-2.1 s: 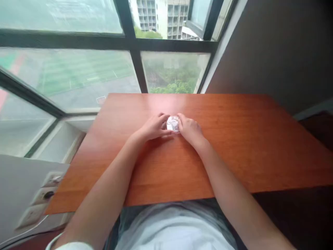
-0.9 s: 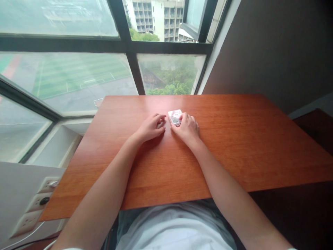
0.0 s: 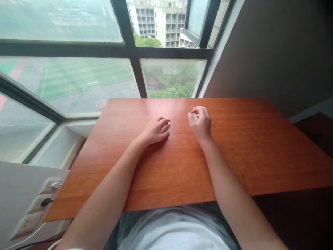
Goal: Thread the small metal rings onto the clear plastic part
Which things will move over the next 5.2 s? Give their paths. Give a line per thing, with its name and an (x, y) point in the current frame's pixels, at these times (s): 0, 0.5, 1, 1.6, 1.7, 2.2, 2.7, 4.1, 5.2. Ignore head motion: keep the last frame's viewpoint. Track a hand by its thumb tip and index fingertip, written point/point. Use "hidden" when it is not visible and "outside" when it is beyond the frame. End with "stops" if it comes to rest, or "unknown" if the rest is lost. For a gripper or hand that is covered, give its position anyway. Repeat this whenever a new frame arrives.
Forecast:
left hand: (169, 132)/(172, 123) (168, 135)/(177, 130) stops
right hand: (191, 114)/(191, 113) (166, 132)/(166, 137) stops

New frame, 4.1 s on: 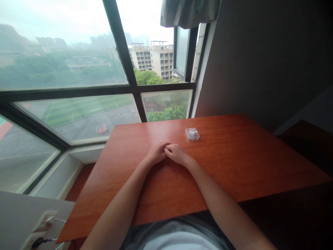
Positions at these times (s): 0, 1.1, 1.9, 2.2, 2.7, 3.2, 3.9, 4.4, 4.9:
clear plastic box base: (192, 135) (192, 135) (192, 135) (192, 135) (192, 135) (192, 135) (168, 141) (170, 145) (171, 142)
clear plastic box lid: (192, 132) (192, 132) (192, 132) (192, 132) (192, 132) (192, 132) (168, 139) (171, 143) (172, 140)
bunch of small colored metal rings: (192, 135) (192, 135) (192, 135) (192, 135) (192, 135) (192, 135) (168, 141) (170, 145) (172, 142)
left hand: (166, 152)/(173, 147) (166, 152)/(173, 147) (166, 152)/(173, 147) (166, 152)/(173, 147) (166, 152)/(173, 147) (171, 149)/(173, 146) (167, 147)/(166, 136) (169, 151)/(170, 138) (171, 151)/(168, 134)
right hand: (165, 150)/(165, 155) (165, 150)/(165, 155) (165, 150)/(166, 155) (165, 150)/(166, 155) (165, 150)/(165, 154) (180, 138)/(177, 137) (170, 147)/(166, 147) (169, 147)/(169, 138) (168, 144)/(172, 137)

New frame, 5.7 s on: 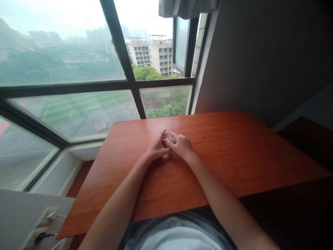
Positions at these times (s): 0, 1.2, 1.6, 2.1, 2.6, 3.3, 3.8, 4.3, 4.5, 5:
clear plastic box base: (169, 140) (167, 141) (166, 141) (143, 136) (146, 140) (148, 136) (144, 131) (143, 136) (140, 134) (143, 132)
bunch of small colored metal rings: (169, 140) (168, 141) (166, 143) (144, 136) (148, 142) stops
left hand: (172, 149)/(168, 130) (172, 150)/(171, 138) (172, 150)/(170, 135) (146, 144)/(144, 129) (145, 146)/(151, 133) (154, 141)/(150, 129) (149, 137)/(142, 124) (150, 140)/(146, 131) (147, 135)/(143, 130) (152, 135)/(142, 124)
right hand: (167, 140)/(170, 133) (167, 141)/(169, 135) (168, 140)/(169, 133) (169, 138)/(171, 132) (168, 139)/(170, 133) (168, 140)/(170, 133) (168, 140)/(170, 133) (167, 140)/(169, 133) (168, 140)/(170, 134) (176, 136)/(174, 134)

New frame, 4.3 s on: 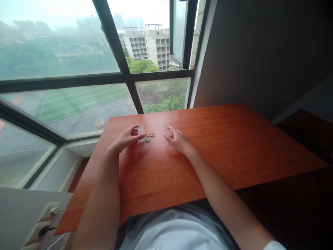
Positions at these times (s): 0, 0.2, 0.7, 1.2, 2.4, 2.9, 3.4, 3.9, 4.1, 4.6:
clear plastic box base: (139, 132) (136, 130) (139, 128) (159, 132) (148, 127) stops
clear plastic box lid: (168, 132) (168, 132) (173, 132) (175, 130) (161, 130) stops
left hand: (147, 135)/(142, 127) (143, 131)/(140, 126) (148, 130)/(138, 119) (163, 137)/(157, 123) (169, 144)/(169, 145) stops
right hand: (164, 135)/(167, 128) (166, 135)/(167, 129) (174, 130)/(172, 129) (178, 131)/(178, 125) (171, 138)/(167, 140) stops

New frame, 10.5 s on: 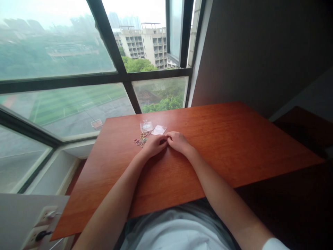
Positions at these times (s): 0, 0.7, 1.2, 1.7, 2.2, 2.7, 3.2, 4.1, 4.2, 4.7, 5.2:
clear plastic box base: (146, 126) (146, 126) (146, 126) (146, 126) (146, 126) (146, 126) (146, 126) (146, 126) (147, 126) (154, 128) (163, 131)
clear plastic box lid: (159, 130) (159, 130) (159, 130) (159, 130) (159, 130) (159, 130) (159, 130) (159, 130) (159, 130) (166, 131) (176, 132)
left hand: (166, 143)/(166, 144) (166, 143)/(166, 144) (166, 143)/(167, 144) (166, 143)/(167, 144) (166, 143)/(166, 144) (166, 143)/(166, 144) (166, 143)/(166, 144) (146, 131)/(143, 125) (146, 132)/(143, 127) (154, 136)/(153, 134) (163, 141)/(163, 139)
right hand: (168, 138)/(165, 139) (169, 138)/(165, 140) (169, 138)/(165, 140) (169, 138)/(165, 139) (169, 138)/(165, 139) (169, 138)/(165, 139) (169, 138)/(165, 139) (167, 138)/(165, 139) (167, 138)/(165, 139) (170, 134)/(169, 134) (181, 132)/(180, 132)

